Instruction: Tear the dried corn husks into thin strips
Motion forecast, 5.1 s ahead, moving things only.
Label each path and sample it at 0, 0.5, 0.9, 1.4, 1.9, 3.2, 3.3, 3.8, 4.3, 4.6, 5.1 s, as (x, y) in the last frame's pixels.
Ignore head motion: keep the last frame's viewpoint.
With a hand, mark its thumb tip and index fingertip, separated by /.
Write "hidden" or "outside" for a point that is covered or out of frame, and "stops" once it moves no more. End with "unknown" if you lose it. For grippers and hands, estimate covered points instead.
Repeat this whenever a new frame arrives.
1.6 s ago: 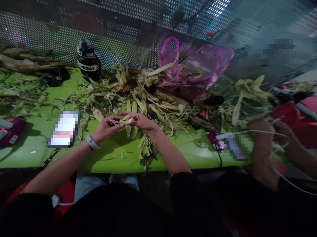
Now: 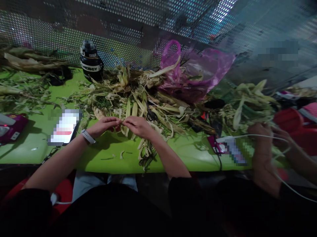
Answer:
pale corn husk strip: (121, 122) (121, 121) (124, 118) (122, 119) (120, 121) (121, 118) (121, 118) (115, 109) (116, 112) (108, 110) (89, 85)
left hand: (120, 123)/(121, 125) (120, 121)/(120, 120) (123, 122)/(127, 119) (121, 122)/(122, 125) (120, 123)/(122, 122) (123, 120)/(121, 126) (122, 120)/(121, 126) (112, 113)/(114, 116) (115, 118)/(117, 122) (108, 112)/(112, 114) (94, 98)/(96, 99)
right hand: (124, 124)/(123, 127) (123, 122)/(124, 124) (126, 116)/(125, 118) (122, 121)/(121, 121) (118, 123)/(119, 123) (121, 118)/(121, 117) (122, 118)/(121, 117) (131, 108)/(128, 105) (92, 100)/(97, 100) (111, 79)/(116, 83) (150, 90)/(151, 91)

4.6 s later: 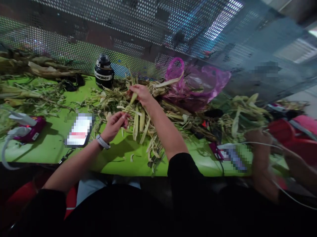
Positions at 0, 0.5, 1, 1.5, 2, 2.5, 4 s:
pale corn husk strip: (126, 115) (110, 92) (120, 100) (129, 115) (130, 118) stops
left hand: (127, 116)/(128, 118) (113, 103)/(114, 104) (120, 108)/(121, 110) (124, 114)/(124, 115) (126, 118)/(126, 119) (128, 119)/(128, 119) (131, 122)/(130, 124)
right hand: (126, 87)/(129, 91) (162, 99)/(162, 100) (142, 119)/(144, 118) (137, 117)/(137, 117) (134, 117)/(135, 117) (133, 118)/(134, 117) (152, 124)/(154, 125)

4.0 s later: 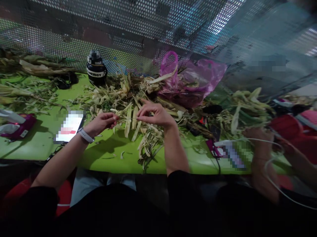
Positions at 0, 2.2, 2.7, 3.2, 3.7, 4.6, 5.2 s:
pale corn husk strip: (118, 116) (117, 111) (131, 115) (123, 113) (122, 116) (128, 122) (118, 130)
left hand: (119, 118)/(118, 121) (113, 117)/(115, 114) (129, 118)/(131, 118) (120, 112)/(120, 114) (119, 114)/(117, 118) (124, 127)/(126, 129) (112, 132)/(114, 137)

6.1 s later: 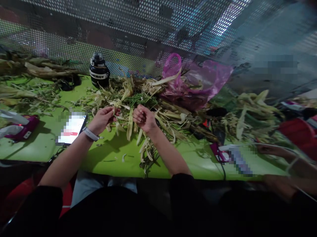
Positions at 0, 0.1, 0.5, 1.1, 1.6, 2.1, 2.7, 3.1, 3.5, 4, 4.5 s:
pale corn husk strip: (117, 111) (121, 110) (125, 114) (125, 115) (123, 116) (121, 118) (122, 117) (123, 116) (123, 118) (123, 117) (129, 122)
left hand: (118, 111)/(118, 112) (119, 112)/(119, 114) (122, 115)/(120, 117) (124, 116)/(124, 118) (123, 117)/(122, 118) (122, 116)/(122, 119) (121, 119)/(123, 118) (122, 119)/(123, 118) (122, 118)/(123, 119) (124, 120)/(124, 117) (128, 124)/(130, 126)
right hand: (138, 107)/(142, 114) (131, 110)/(135, 115) (126, 117)/(132, 122) (129, 116)/(134, 124) (126, 119)/(128, 125) (124, 121)/(128, 127) (121, 120)/(126, 126) (122, 119)/(127, 125) (123, 120)/(127, 126) (125, 119)/(130, 126) (128, 118)/(133, 123)

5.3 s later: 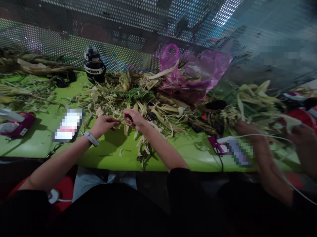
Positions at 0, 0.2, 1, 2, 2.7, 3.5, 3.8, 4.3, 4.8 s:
pale corn husk strip: (121, 122) (115, 127) hidden (115, 133) (116, 133) (116, 131) (116, 132) (116, 135) (117, 135)
left hand: (120, 124)/(120, 123) (114, 129)/(114, 128) unknown
right hand: (121, 111)/(125, 117) (117, 114)/(119, 121) (114, 118)/(118, 122) (114, 122)/(118, 123) (127, 117)/(125, 111) (117, 133)/(119, 131) (117, 135)/(119, 135) (117, 139)/(117, 139) (118, 135)/(118, 136)

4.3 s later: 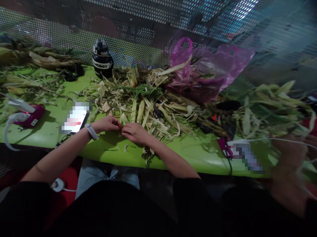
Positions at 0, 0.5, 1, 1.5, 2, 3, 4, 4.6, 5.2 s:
left hand: (122, 130)/(122, 130) (122, 134)/(123, 132) (122, 131)/(122, 131) (120, 132)/(120, 129) (118, 129)/(119, 128) (119, 127)/(121, 126) stops
right hand: (122, 134)/(122, 134) (123, 130)/(123, 131) (124, 133)/(125, 134) (126, 132)/(122, 126) (125, 130)/(122, 128) (125, 126)/(124, 125) (125, 128)/(122, 126) stops

